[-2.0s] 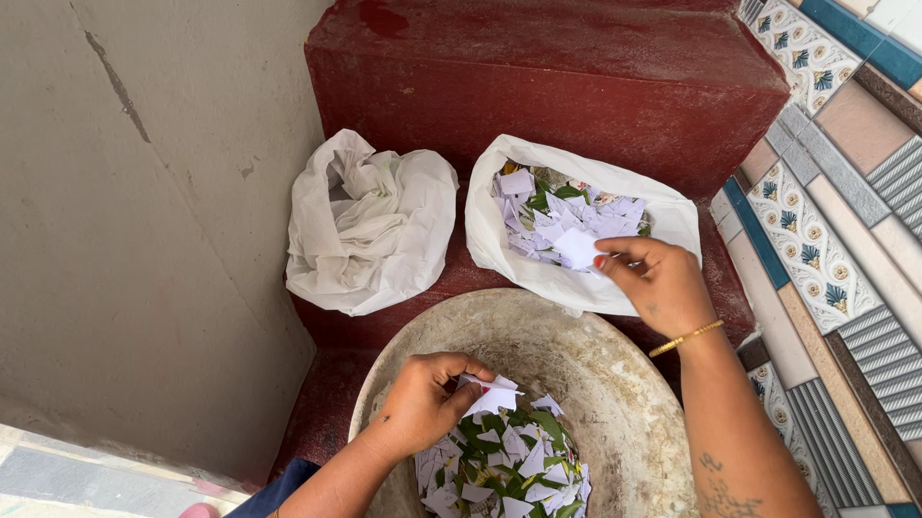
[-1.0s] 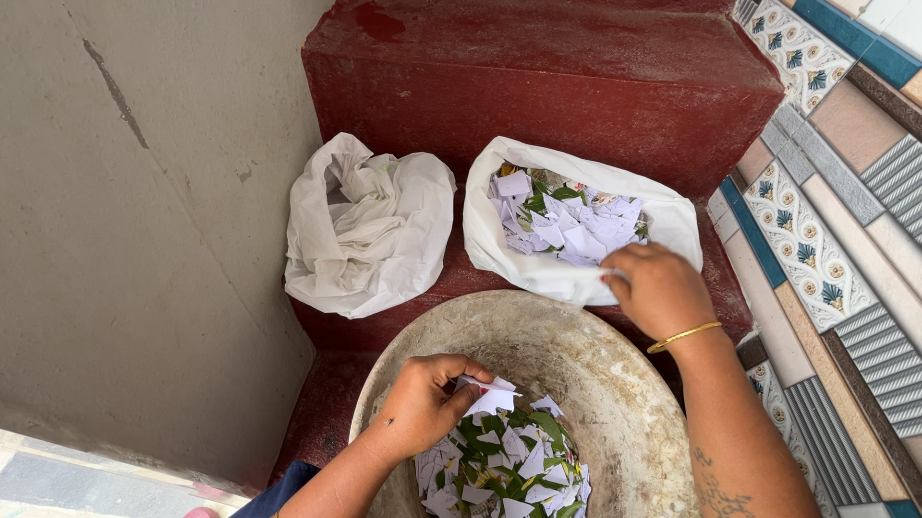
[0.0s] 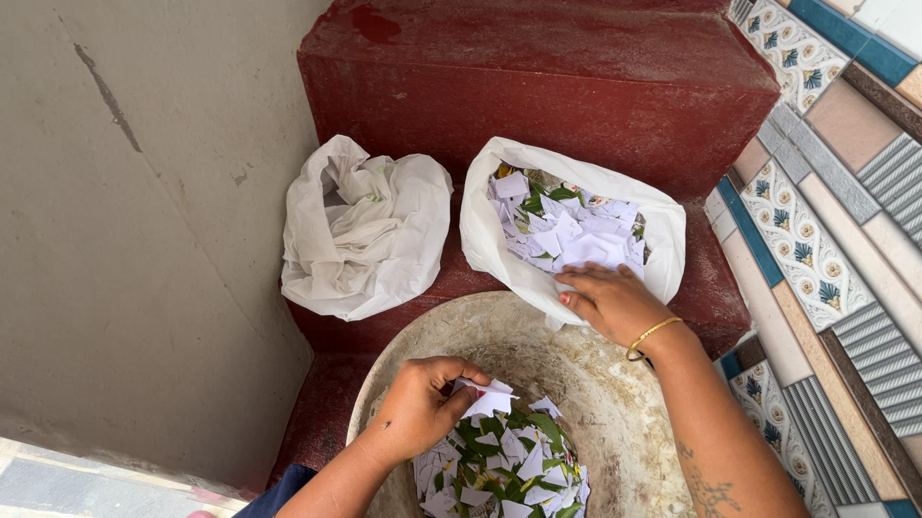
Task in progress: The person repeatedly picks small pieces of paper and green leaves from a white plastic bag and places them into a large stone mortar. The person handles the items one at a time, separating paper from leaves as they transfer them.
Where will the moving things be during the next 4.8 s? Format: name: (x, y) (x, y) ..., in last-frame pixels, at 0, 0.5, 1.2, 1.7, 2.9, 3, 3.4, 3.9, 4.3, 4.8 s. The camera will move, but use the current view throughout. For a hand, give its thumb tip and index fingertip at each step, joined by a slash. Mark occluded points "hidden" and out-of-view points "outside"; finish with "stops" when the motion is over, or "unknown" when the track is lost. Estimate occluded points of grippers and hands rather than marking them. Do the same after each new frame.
torn white paper piece: hidden hidden hidden hidden (515, 353) (539, 301) hidden hidden hidden hidden
torn white paper piece: hidden hidden hidden hidden hidden hidden hidden (505, 375) (509, 372) (539, 275)
right hand: (562, 299)/(555, 275) (612, 270)/(599, 243) (577, 288)/(577, 255) (524, 508)/(491, 481) (522, 346)/(519, 340) (553, 305)/(556, 290) (578, 280)/(572, 266) (520, 368)/(521, 355) (528, 364)/(526, 356) (571, 283)/(561, 273)

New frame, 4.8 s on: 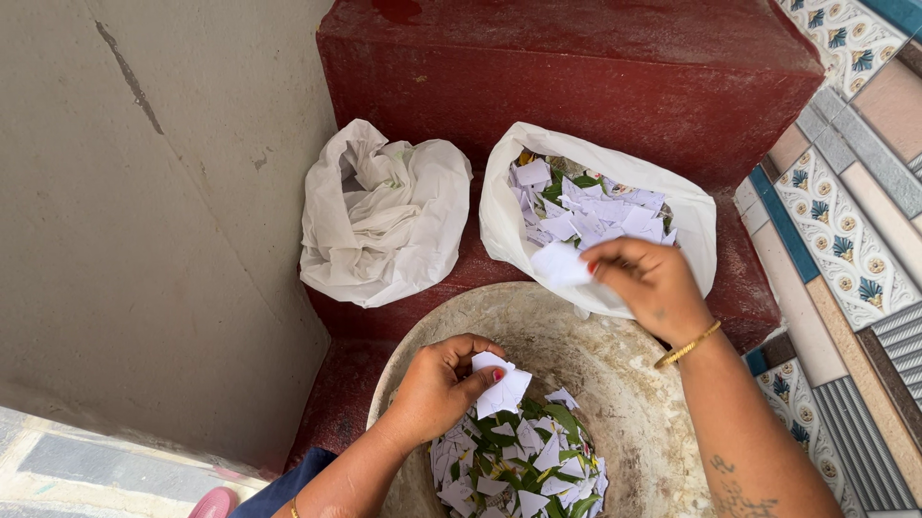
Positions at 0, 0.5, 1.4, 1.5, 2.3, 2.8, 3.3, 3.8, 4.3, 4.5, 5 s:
small stack of white paper scraps: (500, 384) (499, 380) (488, 369) (486, 364) (498, 373) (596, 209) (588, 226) stops
torn white paper piece: hidden hidden (602, 225) (584, 228) (584, 228) hidden hidden hidden hidden hidden hidden
left hand: (500, 375)/(500, 359) (499, 371)/(501, 354) (493, 361)/(497, 354) (488, 354)/(496, 348) (493, 359)/(499, 316) (499, 363)/(497, 362) (498, 374)/(491, 370) (508, 435)/(511, 406) (555, 502)/(580, 437) outside/(566, 477) (537, 420)/(548, 411)
right hand: (595, 274)/(585, 264) (568, 297)/(560, 288) (618, 240)/(626, 213) (613, 247)/(624, 213) (526, 385)/(508, 366) (610, 244)/(608, 222) (595, 267)/(591, 241) (619, 412)/(591, 375) (617, 405)/(604, 385) stops

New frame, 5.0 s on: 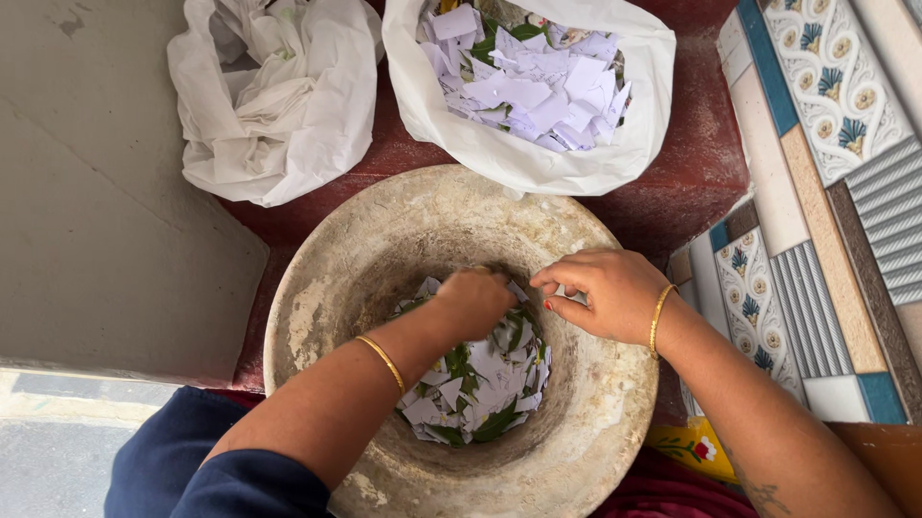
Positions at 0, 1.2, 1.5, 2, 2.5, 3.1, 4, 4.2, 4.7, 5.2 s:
bunch of paper scraps and leaves: hidden (507, 323) (507, 318) (487, 298) (404, 306) (412, 290) (420, 287) (420, 291) stops
pointed white paper piece: hidden (540, 322) (546, 302) (542, 298) (544, 319) (662, 77) (682, 47) (734, 25) (603, 90) (595, 82)
left hand: (485, 319)/(499, 309) (505, 335)/(507, 312) (509, 327)/(515, 306) (470, 306)/(469, 290) (388, 321)/(385, 302) (396, 305)/(396, 289) (414, 306)/(408, 289) stops
right hand: (548, 302)/(540, 286) (541, 312)/(543, 291) (544, 311)/(544, 294) (544, 303)/(539, 285) (544, 314)/(540, 303) (678, 75)/(685, 62) (708, 35)/(726, 30) (769, 30)/(788, 25) (617, 87)/(621, 83) (620, 83)/(615, 75)

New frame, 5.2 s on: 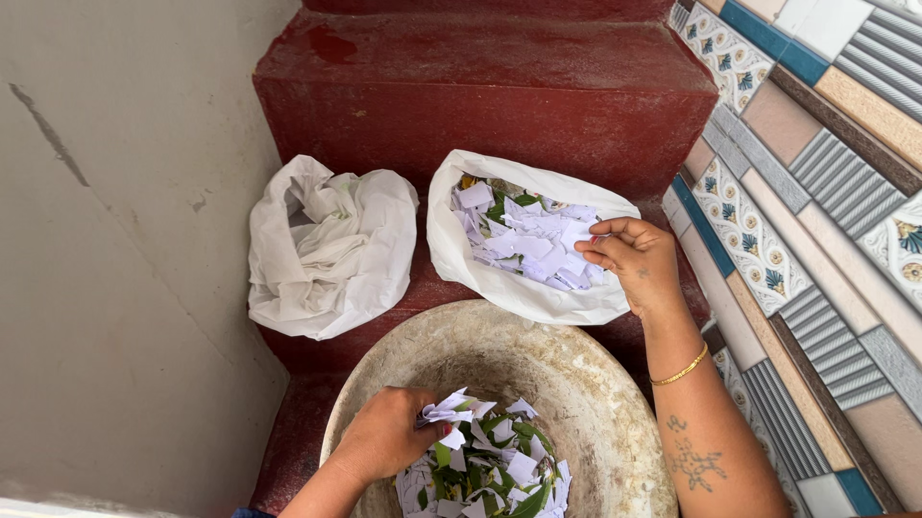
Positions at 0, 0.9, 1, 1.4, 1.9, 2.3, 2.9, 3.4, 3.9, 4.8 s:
bunch of paper scraps and leaves: (449, 414) (448, 416) (447, 417) (450, 417) (447, 420) (448, 408) (455, 420) (437, 393) (438, 395) hidden
pointed white paper piece: (579, 235) (647, 209) (599, 236) (616, 224) (642, 200) (592, 243) hidden hidden hidden hidden
paper scrap with green leaf: hidden hidden hidden hidden hidden hidden (478, 446) (514, 404) hidden hidden
left hand: (446, 432)/(442, 417) (445, 431)/(439, 419) (445, 432)/(438, 423) (446, 435)/(438, 424) (443, 440)/(434, 424) (442, 428)/(430, 423) (460, 442)/(449, 434) (439, 422)/(437, 363) (450, 418)/(436, 393) (430, 413)/(440, 401)
right hand: (598, 235)/(593, 230) (657, 208)/(655, 196) (607, 218)/(610, 213) (620, 223)/(618, 223) (640, 209)/(643, 195) (585, 258)/(579, 232) (478, 428)/(465, 396) (521, 413)/(519, 396) (539, 398)/(517, 370) (557, 373)/(530, 346)

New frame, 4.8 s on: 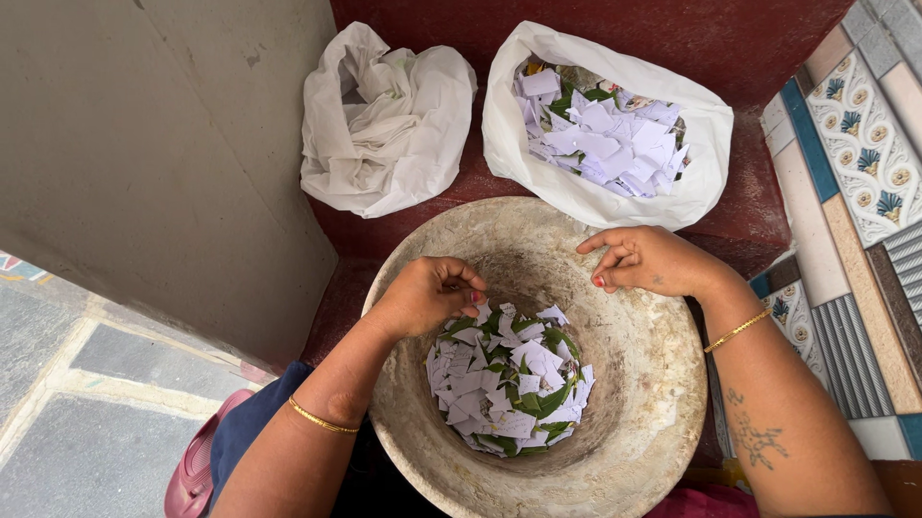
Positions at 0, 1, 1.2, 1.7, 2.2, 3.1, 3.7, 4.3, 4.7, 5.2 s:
left hand: (469, 298)/(481, 289) (456, 300)/(479, 271) (455, 301)/(479, 272) (454, 295)/(477, 278) (459, 290)/(475, 284) (634, 115)/(634, 107) (527, 170)/(540, 161) (559, 288)/(565, 277) (519, 375)/(530, 347) (522, 379)/(537, 369)
right hand: (604, 281)/(580, 252) (624, 242)/(604, 222) (687, 173)/(692, 157) (693, 180)/(733, 141) (744, 132)/(807, 91) (867, 125)/outside (724, 170)/(801, 104) (671, 195)/(671, 165) (581, 314)/(566, 300) (574, 304)/(562, 288)

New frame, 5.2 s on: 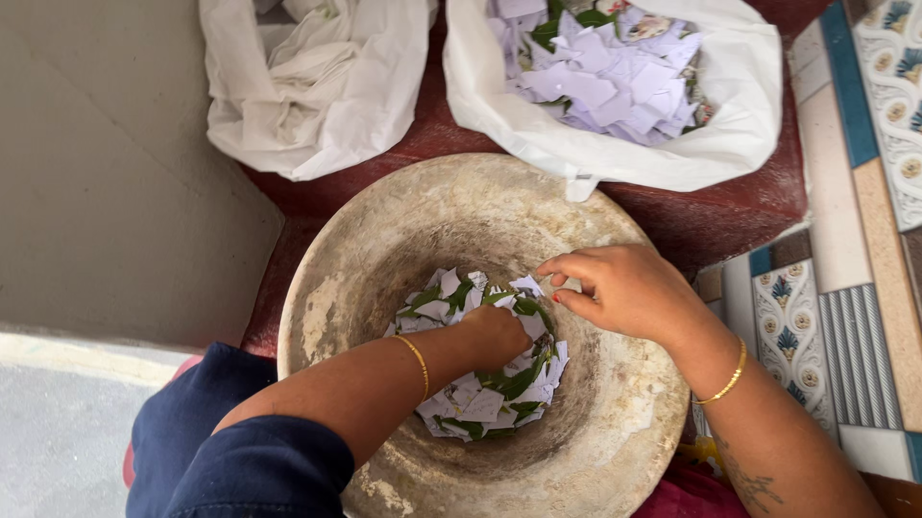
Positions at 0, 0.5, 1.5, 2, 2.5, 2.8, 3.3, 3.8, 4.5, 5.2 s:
narrow white paper scrap: hidden (530, 299) (540, 283) (541, 281) (533, 277) (520, 288) hidden hidden hidden hidden
left hand: (498, 361)/(514, 348) (510, 321)/(529, 293) (509, 327)/(525, 282) (533, 287)/(537, 274) (514, 281)/(518, 265) (497, 293)/(506, 284) (489, 310)/(493, 304) (516, 274)/(524, 252) (506, 264)/(535, 229) (525, 260)/(539, 250)
right hand: (554, 296)/(541, 275) (551, 295)/(539, 271) (557, 291)/(551, 271) (558, 288)/(553, 269) (557, 286)/(553, 265) (559, 289)/(553, 270) (560, 291)/(550, 271) (556, 288)/(551, 243) (557, 277)/(569, 261) (556, 282)/(585, 274)

